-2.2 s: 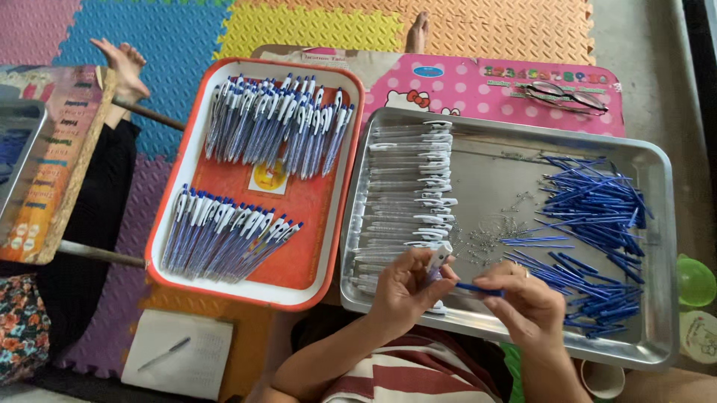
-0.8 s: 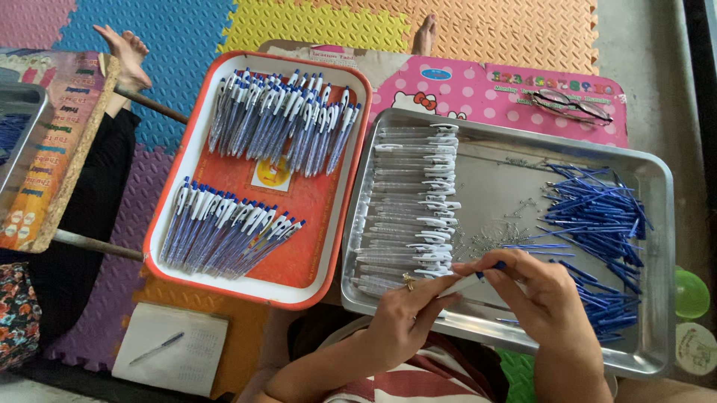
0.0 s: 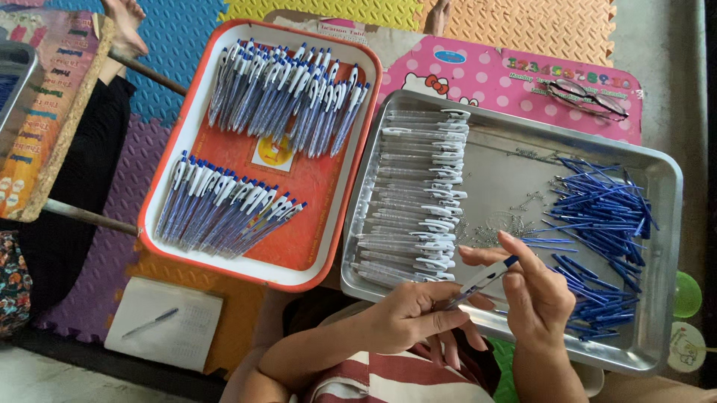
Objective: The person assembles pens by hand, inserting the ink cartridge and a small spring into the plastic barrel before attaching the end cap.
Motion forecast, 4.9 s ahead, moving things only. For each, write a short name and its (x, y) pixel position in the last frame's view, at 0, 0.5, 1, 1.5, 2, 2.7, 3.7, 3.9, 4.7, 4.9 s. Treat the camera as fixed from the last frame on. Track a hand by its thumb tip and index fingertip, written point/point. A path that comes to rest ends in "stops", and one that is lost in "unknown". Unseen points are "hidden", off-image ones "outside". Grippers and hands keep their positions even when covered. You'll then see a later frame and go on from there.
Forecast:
clear pen barrel with white clip: (475, 285) (473, 290) (477, 294) (474, 292) (475, 291) (466, 294) (383, 176) (334, 108) hidden hidden
blue pen plunger cap: (510, 262) (510, 267) (514, 272) (510, 269) (512, 271) (496, 291) hidden hidden hidden hidden
left hand: (463, 316)/(492, 307) (462, 317)/(491, 308) (466, 319)/(493, 306) (465, 320)/(491, 310) (465, 309)/(482, 298) (440, 297)/(452, 286) (359, 195)/(375, 186) (335, 118)/(336, 100) (508, 213)/(527, 215) (503, 216)/(501, 222)
right hand: (510, 274)/(503, 234) (517, 277)/(499, 243) (517, 269)/(492, 258) (516, 260)/(495, 260) (487, 304)/(499, 239) (501, 289)/(456, 307) (531, 362)/(531, 275) (532, 314)/(547, 278) (528, 318)/(535, 290) (529, 318)/(532, 290)

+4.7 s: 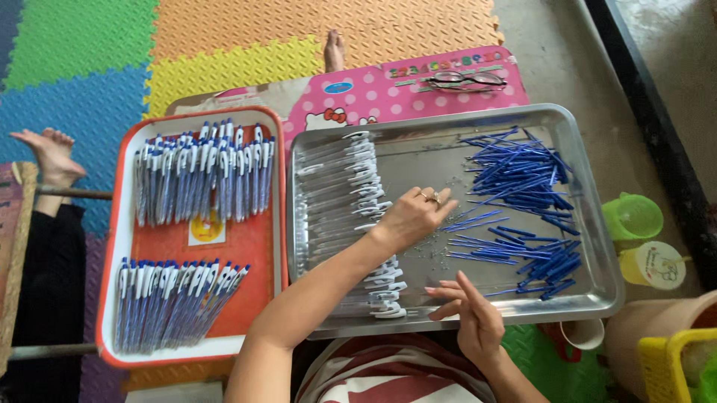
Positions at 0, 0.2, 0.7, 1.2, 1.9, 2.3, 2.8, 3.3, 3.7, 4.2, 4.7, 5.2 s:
thin blue ink cartridge: hidden hidden hidden hidden hidden hidden (465, 272) (444, 293) (422, 291) (455, 270) (461, 270) (455, 275)
small metal spring: hidden hidden hidden hidden (386, 285) (380, 284) (371, 297) (373, 303) (383, 304) (437, 279) (429, 273) (413, 277)
left hand: (435, 206)/(451, 203) (433, 210)/(432, 217) (421, 228)/(429, 230) (427, 247)/(429, 240) (382, 293)/(385, 280) (374, 293)/(381, 282) (367, 303)/(369, 295) (365, 310)/(367, 299) (372, 311)/(371, 302) (360, 256)/(363, 240) (360, 237)/(360, 240) (376, 281)/(374, 271)
right hand: (467, 302)/(461, 275) (468, 302)/(459, 276) (522, 236)/(522, 224) (510, 243)/(510, 237) (462, 286)/(455, 275) (504, 216)/(480, 204) (462, 274)/(449, 265) (437, 297)/(447, 285) (412, 300)/(412, 293) (456, 274)/(457, 268) (462, 271)/(460, 267) (451, 278)/(450, 272)

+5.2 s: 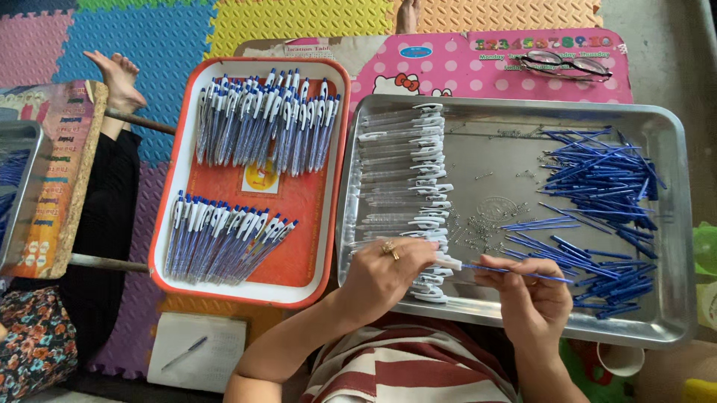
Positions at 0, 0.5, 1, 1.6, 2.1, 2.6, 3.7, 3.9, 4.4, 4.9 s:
blue pen plunger cap: (505, 269) (505, 269) (489, 275) (463, 285) (460, 288) (484, 270) (479, 264) (478, 266) (485, 272) (476, 268)
thin blue ink cartridge: (518, 273) (444, 276) hidden hidden hidden hidden hidden hidden hidden hidden
clear pen barrel with white clip: (435, 259) (395, 286) (384, 288) (408, 279) (412, 278) (424, 289) (445, 292) stops
left hand: (433, 263)/(434, 252) (393, 295)/(397, 289) (385, 282)/(386, 277) (425, 293)/(421, 267) (430, 292)/(425, 273) (435, 301)/(441, 276) (432, 322)/(462, 303) (431, 323)/(462, 306) (435, 327)/(465, 310) (434, 313)/(449, 295)
right hand: (512, 276)/(513, 270) (425, 288)/(460, 249) (487, 280)/(479, 270) (479, 292)/(481, 287) (469, 295)/(465, 281) (497, 271)/(499, 257) (472, 280)/(461, 241) (471, 282)/(458, 245) (480, 267)/(462, 264) (427, 302)/(425, 259)

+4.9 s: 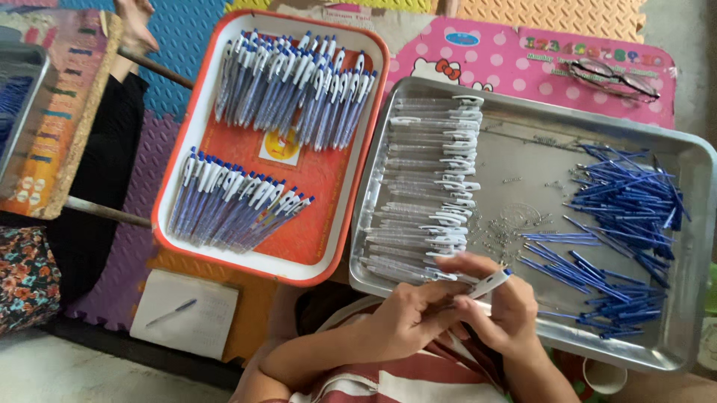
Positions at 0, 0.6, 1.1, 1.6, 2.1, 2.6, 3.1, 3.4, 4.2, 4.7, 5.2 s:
blue pen plunger cap: (507, 271) (498, 292) (500, 287) hidden hidden hidden hidden hidden hidden hidden hidden
clear pen barrel with white clip: (476, 292) (465, 295) (466, 296) (353, 120) (349, 90) hidden hidden hidden hidden hidden hidden
small metal spring: hidden hidden hidden hidden hidden hidden hidden (471, 276) (444, 269) (445, 272) (469, 274)
left hand: (460, 311)/(475, 294) (441, 295)/(454, 289) (445, 312)/(463, 288) (350, 145)/(346, 124) (361, 110)/(351, 81) (504, 172)/(509, 164) (478, 269)/(507, 279) (461, 289)/(471, 279) (436, 276)/(445, 268) (437, 278)/(445, 271) (462, 280)/(469, 272)
right hand: (457, 299)/(459, 255) (502, 290)/(445, 307) (454, 303)/(454, 287) (510, 284)/(527, 248) (512, 294)/(526, 265) (515, 300)/(507, 287) (611, 237)/(612, 221) (617, 220)/(610, 212) (615, 257)/(611, 248) (621, 237)/(629, 235) (586, 267)/(587, 252)

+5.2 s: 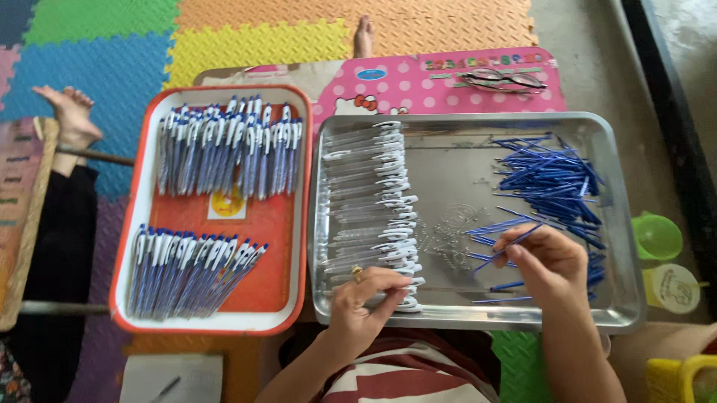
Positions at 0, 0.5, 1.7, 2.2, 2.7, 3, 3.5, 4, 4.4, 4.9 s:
thin blue ink cartridge: (507, 246) (489, 261) (453, 285) (446, 305) (469, 285) (471, 282) (473, 288) hidden hidden hidden
small metal spring: (409, 284) (398, 293) (408, 295) (415, 317) (446, 289) (444, 284) (437, 288) hidden hidden hidden
clear pen barrel with white clip: hidden hidden hidden hidden hidden (387, 271) (399, 287) (386, 292) (359, 289) (357, 285)
left hand: (405, 291)/(408, 282) (394, 301)/(393, 290) (401, 300)/(400, 293) (420, 322)/(421, 298) (380, 257)/(380, 261) (387, 275)/(394, 263) (388, 283)/(407, 278) (383, 298)/(394, 280) (360, 291)/(368, 276) (353, 283)/(362, 268)
right hand: (509, 251)/(507, 238) (500, 282)/(490, 279) (462, 284)/(440, 288) (452, 305)/(434, 304) (482, 283)/(469, 281) (483, 282)/(469, 279) (471, 291)/(456, 287) (411, 291)/(404, 265) (476, 261)/(468, 255) (511, 286)/(513, 280)

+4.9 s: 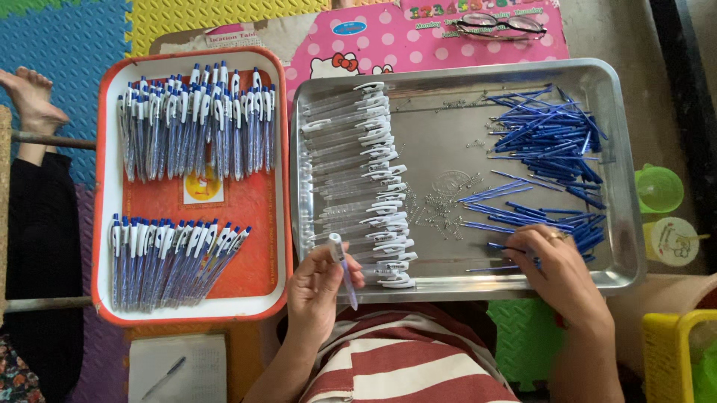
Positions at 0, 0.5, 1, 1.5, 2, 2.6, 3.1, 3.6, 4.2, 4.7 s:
blue pen plunger cap: (504, 249) (434, 282) (456, 261) (444, 260) (414, 253) (408, 248) (417, 252) (412, 256) (433, 245) hidden
clear pen barrel with white clip: (344, 270) (393, 268) (400, 284) (406, 283) (403, 277) (401, 271) (408, 275) (404, 276) (421, 268) (418, 290)
left hand: (340, 268)/(349, 251) (409, 282)/(406, 259) (406, 295)/(414, 264) (408, 297)/(420, 266) (405, 298)/(419, 277) (398, 298)/(414, 260) (407, 301)/(420, 256) (404, 302)/(421, 268) (409, 293)/(415, 270) (405, 296)/(411, 283)
right hand: (509, 256)/(511, 250) (438, 290)/(441, 280) (474, 257)/(464, 247) (455, 256)/(446, 248) (427, 260)/(412, 237) (437, 271)/(424, 230) (433, 246)/(430, 241) (431, 266)/(422, 248) (404, 279)/(402, 232) (448, 276)/(411, 307)

